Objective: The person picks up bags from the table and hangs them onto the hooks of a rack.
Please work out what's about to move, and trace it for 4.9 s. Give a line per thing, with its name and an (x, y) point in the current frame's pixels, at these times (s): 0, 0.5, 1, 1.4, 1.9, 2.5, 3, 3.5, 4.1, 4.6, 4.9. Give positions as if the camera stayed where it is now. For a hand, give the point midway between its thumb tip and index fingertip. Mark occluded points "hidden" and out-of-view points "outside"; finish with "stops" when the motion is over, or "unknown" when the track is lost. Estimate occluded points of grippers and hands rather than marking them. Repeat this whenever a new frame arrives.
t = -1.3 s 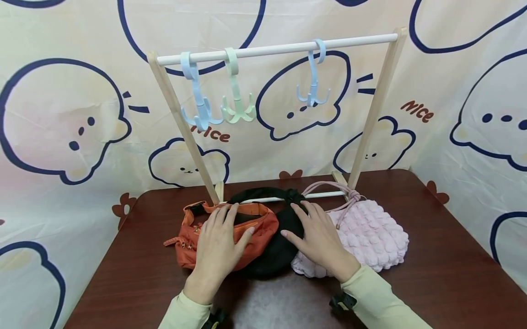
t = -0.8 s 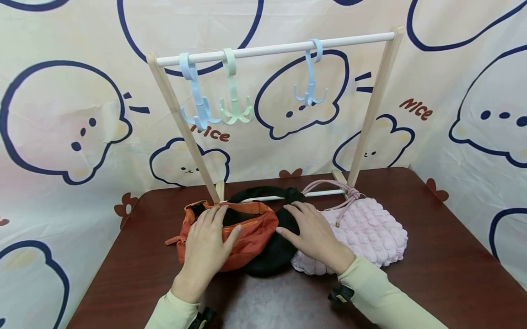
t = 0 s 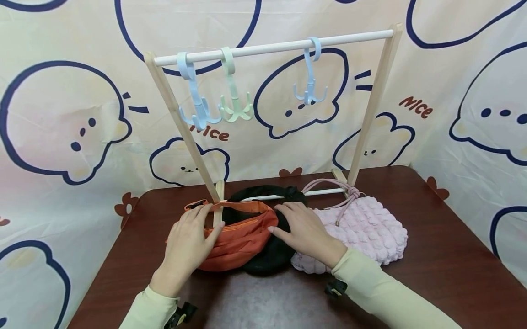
left hand: (212, 214) (203, 212) (196, 210) (193, 207) (191, 204) (193, 203) (197, 203) (197, 204) (195, 203) stops
right hand: (267, 217) (263, 216) (259, 214) (256, 213) (254, 210) (252, 208) (251, 208) (250, 204) stops

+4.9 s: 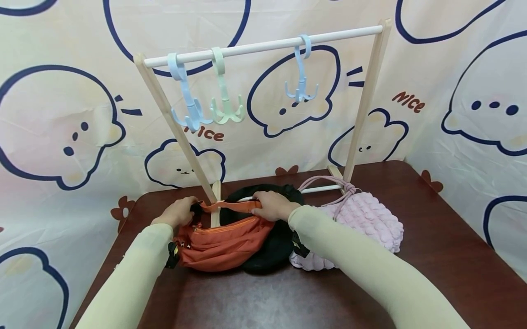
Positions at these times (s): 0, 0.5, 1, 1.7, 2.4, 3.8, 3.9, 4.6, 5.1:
right hand: (246, 204) (246, 204) (245, 203) (249, 201) (250, 203) (250, 209) stops

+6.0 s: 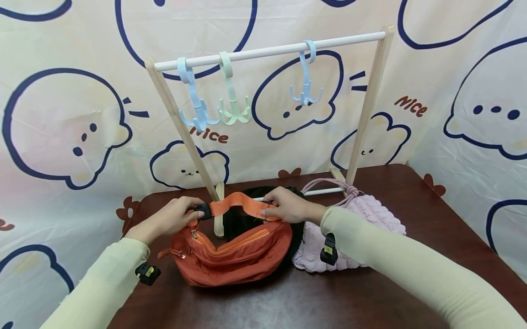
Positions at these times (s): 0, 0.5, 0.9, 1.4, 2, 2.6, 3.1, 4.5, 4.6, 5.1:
orange waist bag: (231, 251) (233, 250) (236, 247) (240, 244) (246, 240) (249, 238) (251, 235) (250, 231) stops
left hand: (200, 210) (201, 206) (204, 200) (206, 198) (210, 196) (213, 191) (214, 191) (205, 186) stops
right hand: (255, 213) (259, 210) (262, 207) (267, 203) (274, 197) (278, 193) (279, 191) (278, 185) stops

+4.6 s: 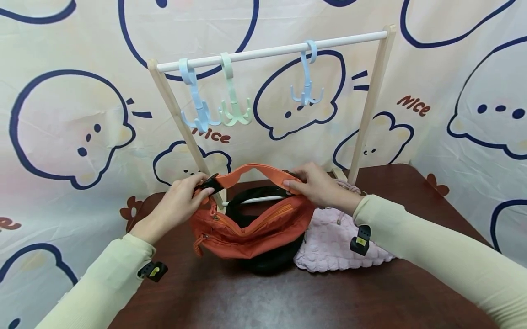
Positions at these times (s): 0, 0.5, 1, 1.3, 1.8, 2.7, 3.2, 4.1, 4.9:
orange waist bag: (251, 230) (249, 231) (247, 230) (246, 231) (245, 229) (240, 229) (237, 229) (232, 227) (227, 226)
left hand: (207, 186) (204, 185) (204, 184) (204, 183) (201, 180) (198, 177) (195, 176) (188, 168) (182, 164)
right hand: (278, 185) (276, 185) (274, 184) (272, 181) (271, 180) (265, 178) (262, 178) (258, 171) (253, 168)

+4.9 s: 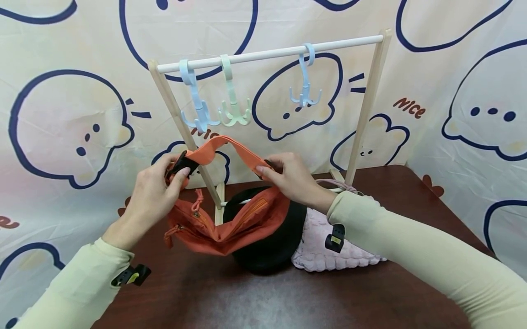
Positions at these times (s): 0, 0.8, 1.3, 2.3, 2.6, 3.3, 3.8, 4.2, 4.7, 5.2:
orange waist bag: (226, 226) (219, 223) (215, 221) (209, 218) (208, 217) (205, 213) (203, 212) (202, 211) (204, 213) (206, 216)
left hand: (181, 164) (176, 159) (174, 153) (168, 147) (165, 145) (159, 140) (157, 138) (155, 137) (159, 140) (162, 146)
right hand: (252, 169) (245, 165) (241, 161) (233, 155) (230, 152) (226, 146) (223, 146) (220, 145) (223, 150) (225, 155)

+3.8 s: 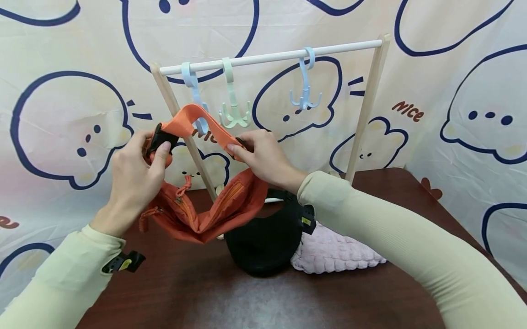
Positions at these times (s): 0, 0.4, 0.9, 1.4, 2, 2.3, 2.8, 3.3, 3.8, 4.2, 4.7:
orange waist bag: (203, 213) (202, 211) (204, 214) (206, 217) (208, 218) (207, 218) (208, 219) (211, 218) (214, 216) (217, 214) (222, 212)
left hand: (159, 139) (157, 138) (160, 141) (163, 147) (166, 150) (169, 152) (175, 157) (180, 158) (186, 158) (188, 158) (193, 158)
right hand: (224, 148) (221, 146) (224, 152) (226, 157) (228, 161) (227, 164) (227, 167) (226, 171) (225, 172) stops

